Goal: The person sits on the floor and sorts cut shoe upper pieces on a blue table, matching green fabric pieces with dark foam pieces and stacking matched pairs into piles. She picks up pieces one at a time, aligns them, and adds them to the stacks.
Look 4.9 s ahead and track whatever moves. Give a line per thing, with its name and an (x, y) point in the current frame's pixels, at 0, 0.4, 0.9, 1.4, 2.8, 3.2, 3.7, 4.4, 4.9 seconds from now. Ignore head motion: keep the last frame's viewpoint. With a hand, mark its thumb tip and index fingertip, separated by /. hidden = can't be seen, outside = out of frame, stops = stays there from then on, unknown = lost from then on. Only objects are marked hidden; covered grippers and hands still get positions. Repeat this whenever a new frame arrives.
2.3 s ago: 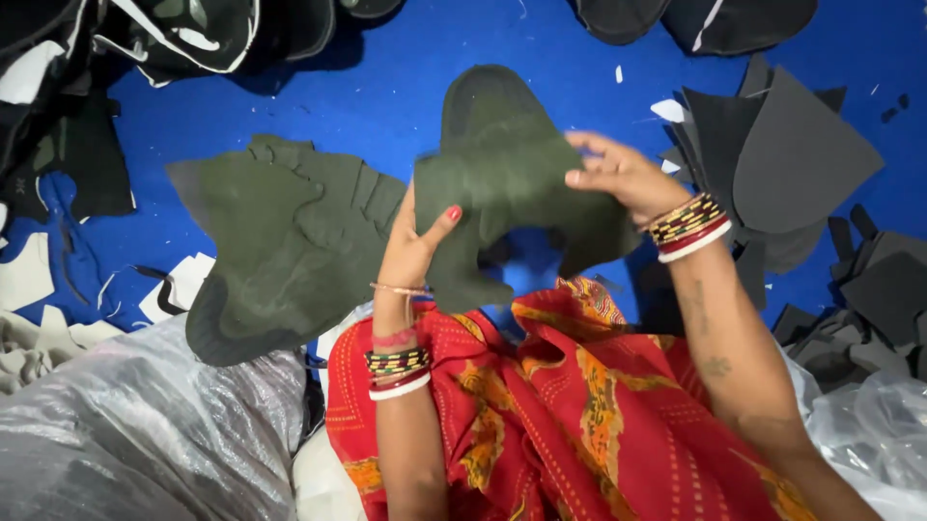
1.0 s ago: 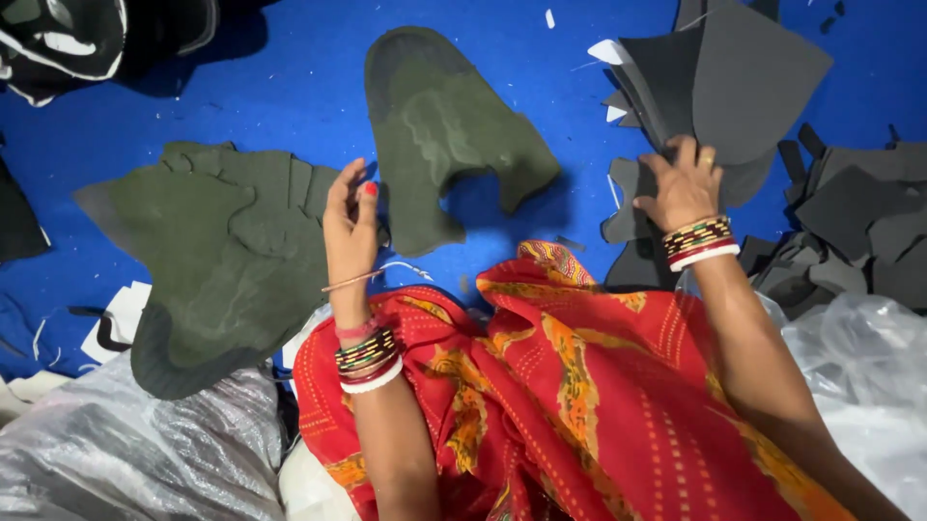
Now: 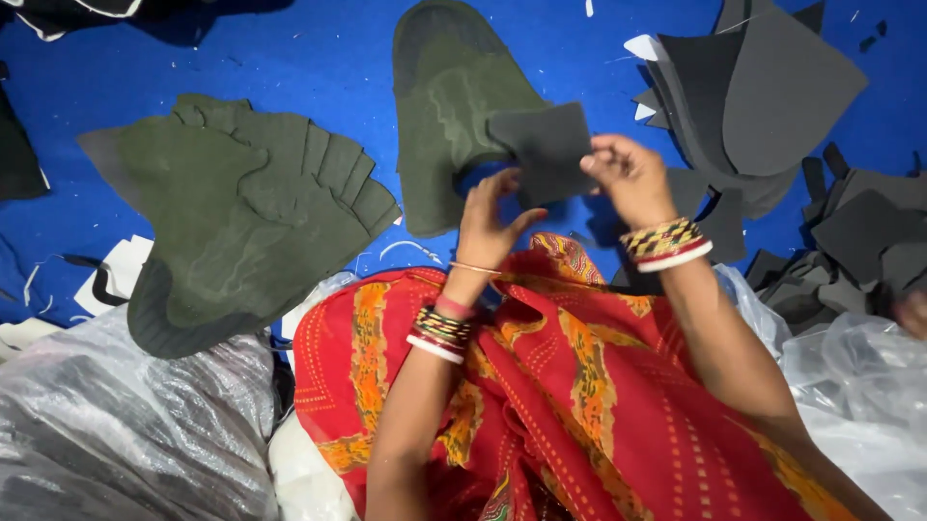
dark gray foam cutout: (685, 191) (685, 191) (685, 191) (685, 191) (706, 155) (447, 142) (442, 172) (440, 166) (427, 170)
left hand: (540, 210)/(516, 191) (530, 209)/(512, 165) (531, 203)/(522, 186) (531, 199)/(522, 190) (449, 185)/(442, 168) (433, 182)/(432, 168) (417, 191)/(410, 182) (427, 186)/(405, 160) (482, 185)/(452, 131)
right hand: (583, 165)/(586, 151) (573, 147)/(575, 133) (566, 143)/(569, 130) (566, 147)/(571, 134) (700, 155)/(714, 125) (492, 163)/(490, 152) (482, 193)/(477, 184) (475, 192)/(483, 176) (462, 182)/(458, 126)

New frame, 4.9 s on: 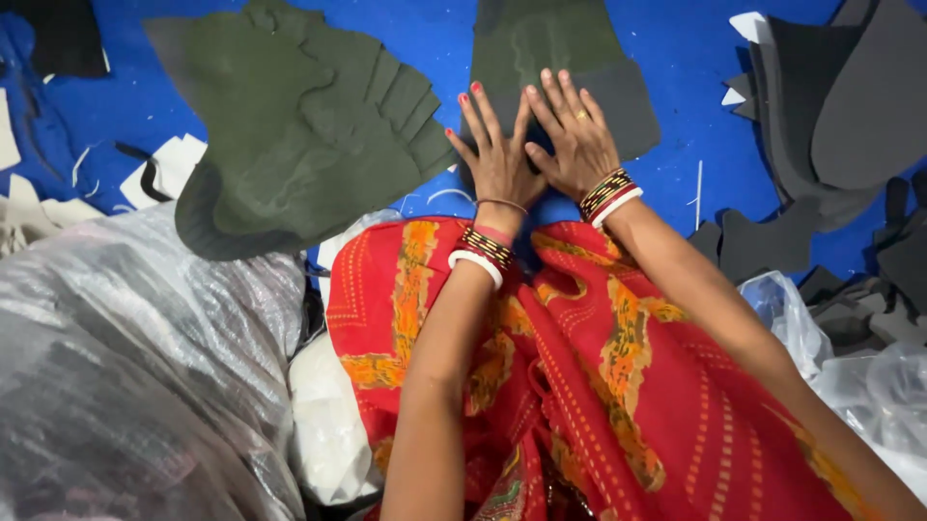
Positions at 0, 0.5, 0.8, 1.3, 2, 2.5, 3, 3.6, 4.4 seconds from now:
green fabric shoe upper: (275, 137) (275, 137) (259, 140) (238, 121) (377, 83) (549, 36) (553, 123) (544, 70) (545, 72)
left hand: (543, 152)/(528, 87) (281, 137)/(190, 139) (204, 164)/(175, 165) (278, 171)/(224, 140) (210, 216)/(175, 194) (550, 185)/(534, 103) (469, 155)/(470, 103) (493, 118)/(480, 75) (470, 135)/(473, 106)
right hand: (525, 143)/(534, 83) (528, 122)/(529, 62) (496, 108)/(491, 80) (303, 176)/(288, 165) unknown

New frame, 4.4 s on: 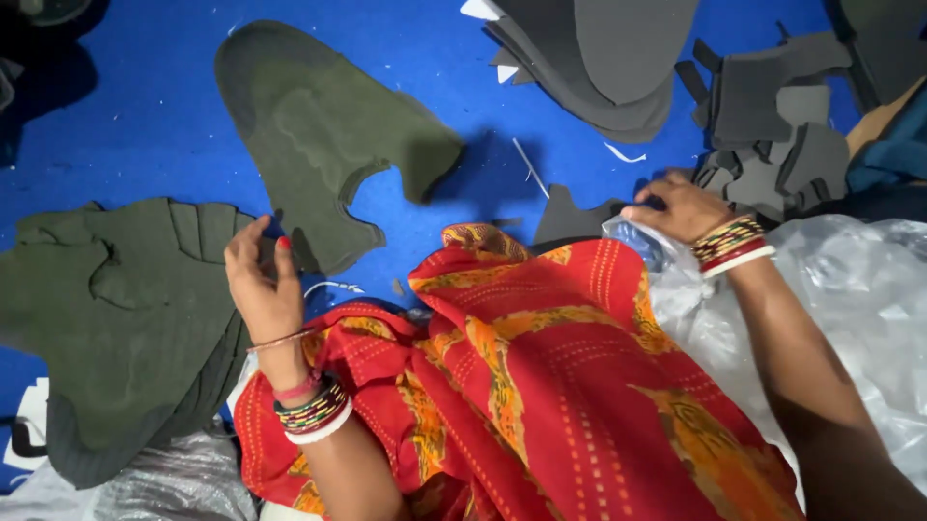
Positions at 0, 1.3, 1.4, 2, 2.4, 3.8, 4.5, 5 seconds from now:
bunch of gray foam cutouts: (775, 152) (722, 135) (668, 111) (491, 60) (465, 54) stops
dark gray foam cutout: hidden hidden hidden outside (466, 0) (262, 248) (265, 245) (272, 243)
left hand: (280, 245)/(264, 219) (269, 247)/(259, 229) (272, 248)/(263, 230) (271, 244)/(262, 225) (267, 245)/(257, 224) (284, 244)/(280, 233) (295, 241)/(288, 240) (294, 242)/(294, 242)
right hand: (639, 217)/(647, 196) (720, 119)/(784, 65) (635, 103)/(681, 23) (471, 66)/(479, 11) (495, 3)/outside (358, 222)/(356, 212) stops

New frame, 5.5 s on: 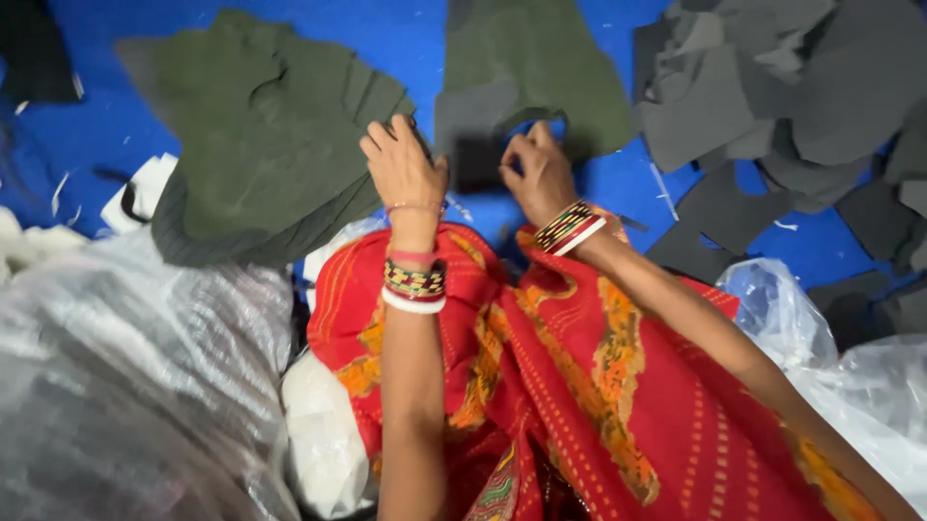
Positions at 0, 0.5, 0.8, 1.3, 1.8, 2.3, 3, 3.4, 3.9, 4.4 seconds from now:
dark gray foam cutout: (474, 133) (454, 115) stops
dark gray foam cutout: hidden hidden hidden (699, 93) (701, 91) (759, 74) (554, 93) (573, 89) (562, 95) (575, 92)
left hand: (442, 156)/(414, 115) (528, 141)/(512, 75) (498, 138)/(505, 99) (518, 164)/(530, 142) (517, 160)/(529, 140) (532, 161)/(540, 136) (539, 135)/(534, 114) (551, 159)/(532, 117) (552, 157)/(545, 136) (562, 157)/(556, 146)
right hand: (502, 167)/(510, 161) (659, 141)/(738, 89) (704, 160)/(751, 148) (693, 118)/(734, 98) (652, 106)/(679, 62) (815, 80)/(833, 70) (614, 115)/(616, 102) (611, 111)/(616, 88) (608, 110)/(609, 92) (617, 109)/(620, 97)

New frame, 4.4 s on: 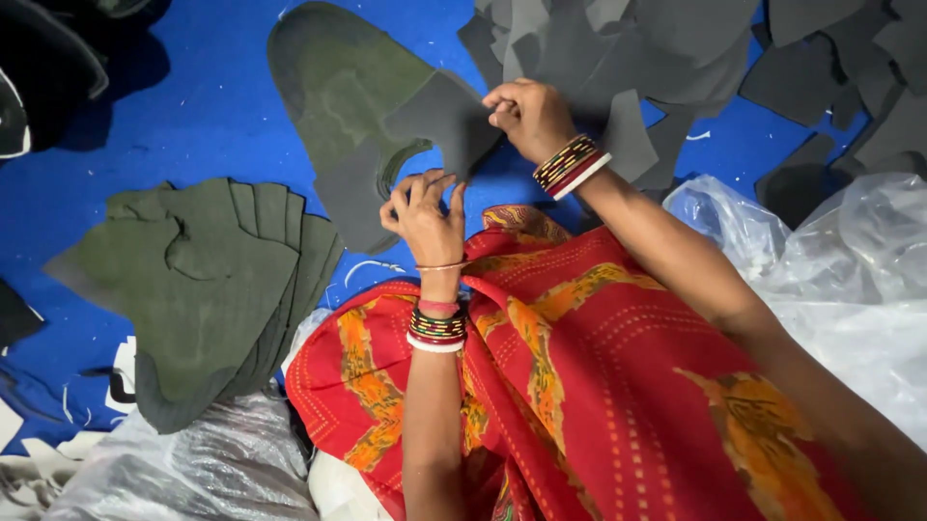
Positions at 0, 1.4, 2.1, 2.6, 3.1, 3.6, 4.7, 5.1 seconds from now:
green fabric shoe upper: (188, 304) (186, 290) (375, 205) (349, 142) (361, 128) (363, 115) stops
dark gray foam cutout: (449, 119) (426, 92) hidden hidden hidden hidden hidden hidden
dark gray foam cutout: hidden hidden hidden hidden (623, 144) (593, 163) (372, 184) (379, 182)
left hand: (464, 186)/(453, 179) (150, 360)/(113, 381) (210, 350)/(281, 239) (312, 198)/(264, 159) (355, 177)/(337, 165) (331, 197)/(302, 175) (357, 218)/(343, 213) (365, 218)/(350, 214)
right hand: (494, 115)/(491, 103) (415, 146)/(395, 83) (437, 162)/(426, 136) (421, 87)/(402, 29) (415, 105)/(413, 65) (568, 143)/(584, 116) (420, 194)/(415, 187) (426, 192)/(423, 186)

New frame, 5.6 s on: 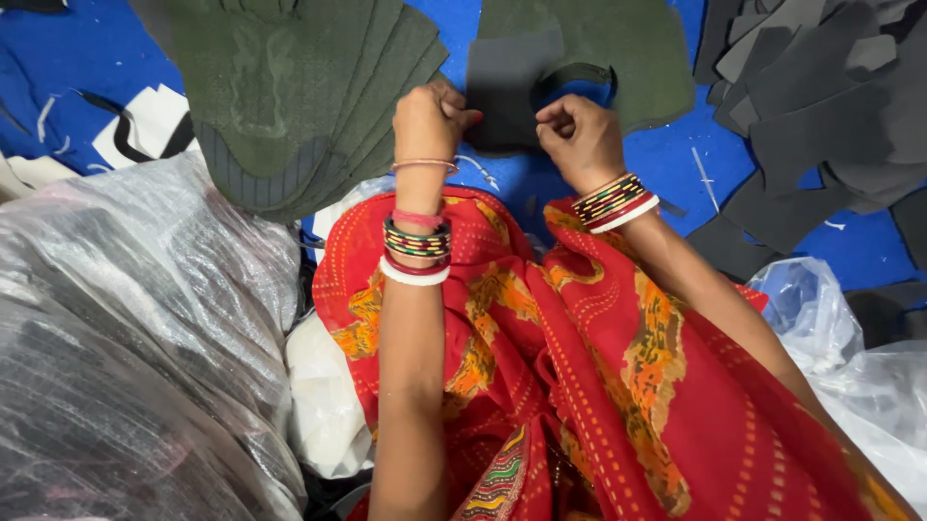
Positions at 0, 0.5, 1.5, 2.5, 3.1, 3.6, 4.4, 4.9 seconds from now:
dark gray foam cutout: (779, 214) (779, 214) (774, 193) (625, 60) (628, 61) (634, 64) (626, 48) (626, 48)
left hand: (475, 120)/(457, 107) (588, 98)/(583, 21) (591, 118)/(612, 98) (594, 133)/(586, 85) (604, 136)/(600, 118) (609, 137)/(602, 121) (247, 120)/(173, 124) (239, 123)/(183, 130)
right hand: (542, 126)/(545, 119) (581, 163)/(588, 143) (753, 220)/(764, 198) (671, 53)/(678, 36) (664, 56)/(674, 38) (662, 63)/(673, 45) (555, 88)/(570, 7) (555, 65)/outside

